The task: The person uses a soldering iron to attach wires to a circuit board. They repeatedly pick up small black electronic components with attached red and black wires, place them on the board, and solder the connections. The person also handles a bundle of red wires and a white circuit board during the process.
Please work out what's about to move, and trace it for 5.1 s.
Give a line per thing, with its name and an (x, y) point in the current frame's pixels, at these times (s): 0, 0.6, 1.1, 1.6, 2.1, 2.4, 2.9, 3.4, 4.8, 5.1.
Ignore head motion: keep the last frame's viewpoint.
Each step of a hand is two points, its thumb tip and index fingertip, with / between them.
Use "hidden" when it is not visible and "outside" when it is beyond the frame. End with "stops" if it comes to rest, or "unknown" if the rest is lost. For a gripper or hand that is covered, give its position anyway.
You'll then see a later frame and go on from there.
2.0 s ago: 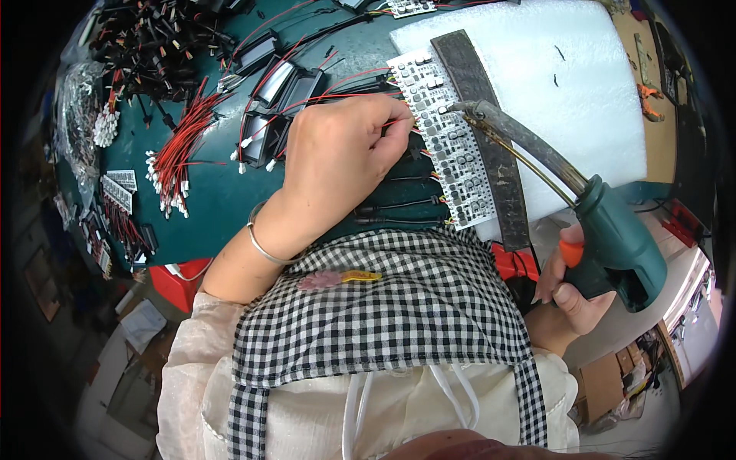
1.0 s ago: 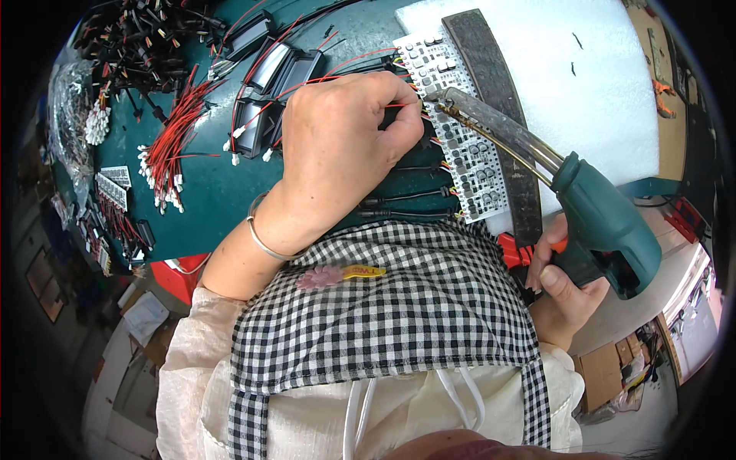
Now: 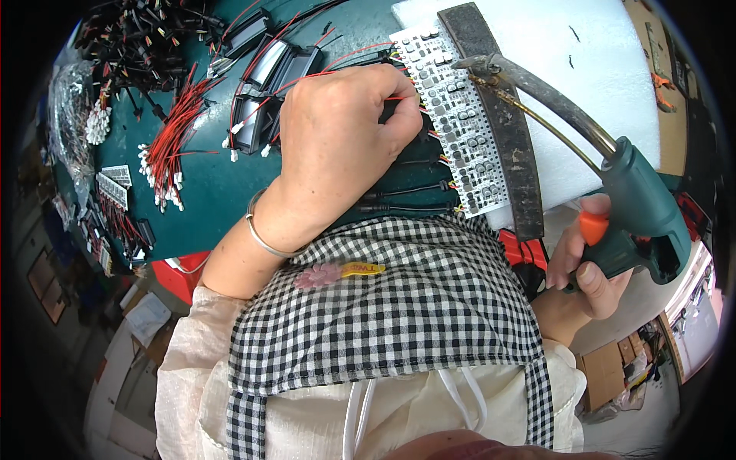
green soldering gun: (629, 179) (645, 168) (644, 167) (647, 161) (648, 168) (648, 167) (647, 164) (646, 176) (593, 211) (589, 207)
black wired housing: (245, 117) (245, 117) (245, 117) (245, 117) (245, 117) (242, 113) (237, 105) (214, 122) hidden hidden
left hand: (405, 97)/(404, 93) (407, 97)/(405, 94) (401, 97)/(398, 88) (259, 95)/(263, 76) (260, 25)/(247, 31) (290, 30)/(270, 28) (199, 51)/(209, 38) (261, 20)/(263, 21) (414, 109)/(404, 116) (416, 108)/(406, 114)
right hand: (587, 268)/(590, 188) (611, 256)/(600, 174) (609, 253)/(600, 174) (609, 246)/(603, 167) (609, 249)/(608, 174) (607, 251)/(606, 172) (609, 246)/(607, 170) (605, 259)/(606, 179) (557, 280)/(573, 225) (552, 272)/(568, 231)

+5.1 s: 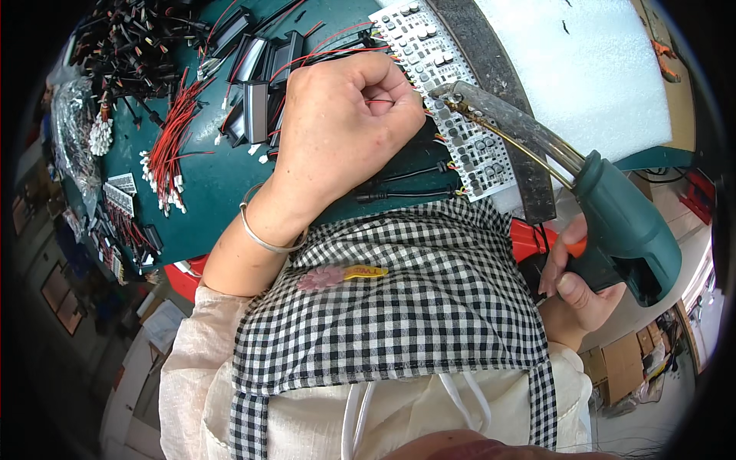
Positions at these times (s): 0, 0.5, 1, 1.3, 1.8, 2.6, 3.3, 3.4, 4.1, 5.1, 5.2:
green soldering gun: (604, 195) (596, 186) (639, 197) (624, 200) (602, 195) (633, 190) (656, 175) (657, 175) (660, 173) (632, 228) (629, 226)
left hand: (406, 96)/(396, 103) (403, 97)/(392, 105) (405, 95)/(394, 103) (405, 98)/(393, 103) (407, 101)/(395, 106) (408, 99)/(398, 106) (400, 114)/(386, 109) (378, 120)/(367, 113) (302, 5)/(280, 15) (413, 116)/(403, 122) (415, 119)/(405, 123)
right hand: (564, 270)/(582, 223) (551, 273)/(573, 228) (592, 289)/(606, 204) (582, 287)/(600, 212) (563, 279)/(585, 226) (583, 292)/(600, 207) (609, 278)/(617, 188) (611, 277)/(618, 187) (615, 268)/(620, 184) (587, 309)/(603, 227) (581, 310)/(595, 230)

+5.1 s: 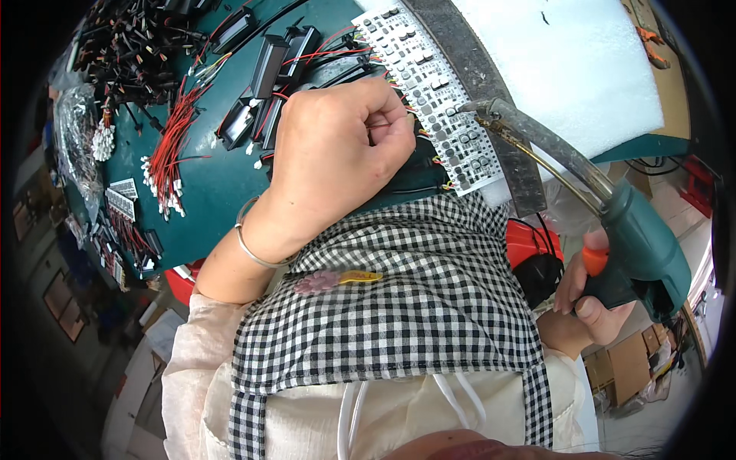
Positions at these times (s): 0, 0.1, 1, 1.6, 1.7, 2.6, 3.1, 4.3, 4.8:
green soldering gun: (628, 219) (624, 216) (603, 213) (618, 208) (644, 212) (602, 205) (599, 202) (647, 193) (646, 180)
right hand: (585, 303)/(598, 220) (579, 304)/(591, 223) (564, 288)/(583, 235) (571, 295)/(594, 224) (585, 303)/(606, 219) (567, 286)/(587, 224) (563, 281)/(588, 231) (601, 300)/(602, 209) (602, 287)/(603, 192)

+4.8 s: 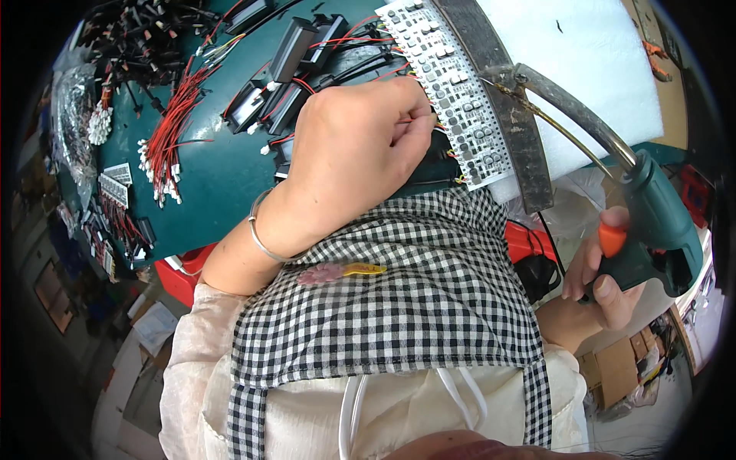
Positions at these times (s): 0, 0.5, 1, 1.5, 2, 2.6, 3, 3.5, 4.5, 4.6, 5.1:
green soldering gun: (647, 190) (654, 177) (656, 180) (645, 205) (622, 249) (609, 250) (606, 242) (606, 232) (631, 227) (631, 229) (622, 238)
left hand: (423, 119)/(413, 119) (315, 124)/(306, 114) (321, 31)/(308, 33) (389, 120)/(374, 122) (428, 137)/(416, 142) (434, 134)/(427, 139) (436, 129)/(427, 132) (433, 130)/(429, 133) (430, 131)/(425, 132) (431, 133)/(427, 133) (417, 145)/(422, 135)
right hand: (605, 287)/(606, 199) (613, 267)/(618, 184) (611, 265)/(616, 183) (603, 291)/(610, 209) (572, 320)/(588, 246) (562, 316)/(578, 249) (559, 312)/(576, 245) (563, 296)/(580, 246) (580, 305)/(593, 235) (579, 307)/(592, 236) (574, 312)/(591, 243)

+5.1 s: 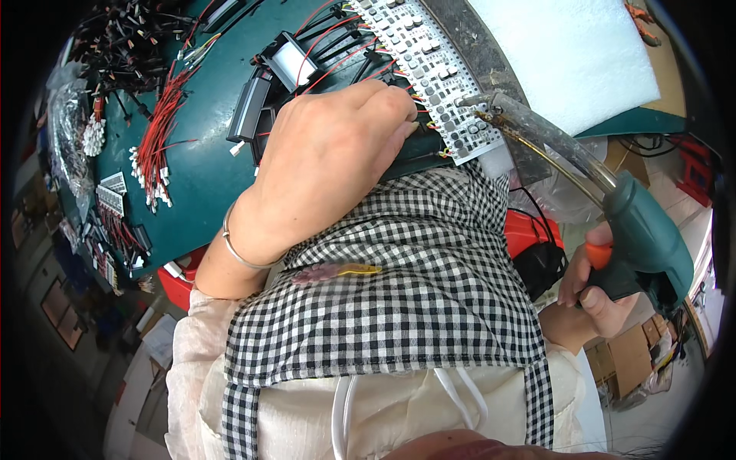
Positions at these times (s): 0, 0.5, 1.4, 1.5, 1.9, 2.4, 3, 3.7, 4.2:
green soldering gun: (633, 209) (623, 216) (621, 212) (647, 207) (646, 199) (649, 173) (644, 168) (624, 229) (609, 232)
left hand: (399, 126)/(402, 114) (411, 121)/(412, 119) (416, 121)/(414, 121) (417, 119)/(415, 119) (415, 119)/(416, 120) (325, 126)/(319, 111) outside (416, 145)/(424, 144) (417, 134)/(418, 136)
right hand: (588, 295)/(600, 219) (583, 292)/(599, 224) (578, 288)/(601, 222) (598, 296)/(606, 215) (601, 290)/(605, 203) (607, 264)/(611, 183) (603, 258)/(607, 174) (583, 304)/(595, 226) (568, 303)/(580, 238)

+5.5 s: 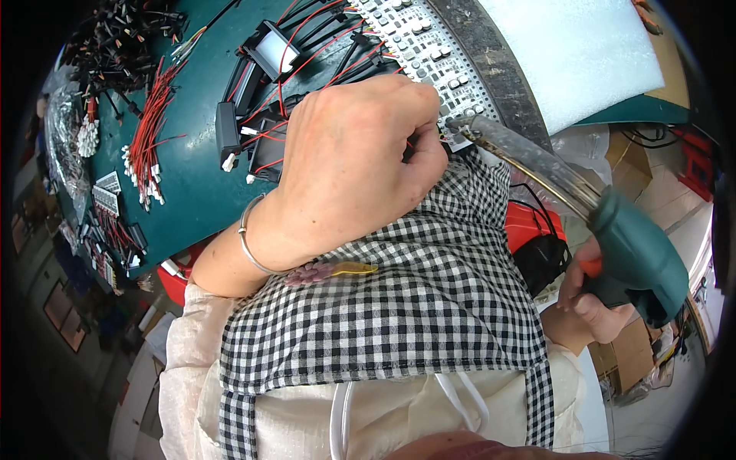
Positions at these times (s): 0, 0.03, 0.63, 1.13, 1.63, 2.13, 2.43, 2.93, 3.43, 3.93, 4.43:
green soldering gun: (618, 224) (613, 223) (661, 222) (657, 219) (655, 215) (641, 230) (631, 229) (620, 218) (620, 216) (617, 214) (614, 213)
left hand: (410, 133)/(412, 130) (409, 133)/(411, 130) (413, 130)/(415, 130) (422, 136)/(423, 126) (397, 140)/(400, 132) (423, 116)/(407, 121) (420, 121)/(411, 122) (417, 124)/(412, 124) (413, 122)/(411, 124) stops
right hand: (584, 301)/(597, 237) (581, 297)/(597, 235) (610, 306)/(617, 221) (610, 304)/(613, 219) (609, 300)/(613, 218) (590, 313)/(600, 233) (582, 311)/(590, 235) (583, 292)/(596, 239) (581, 294)/(594, 241) (578, 295)/(591, 248) (584, 292)/(598, 241)

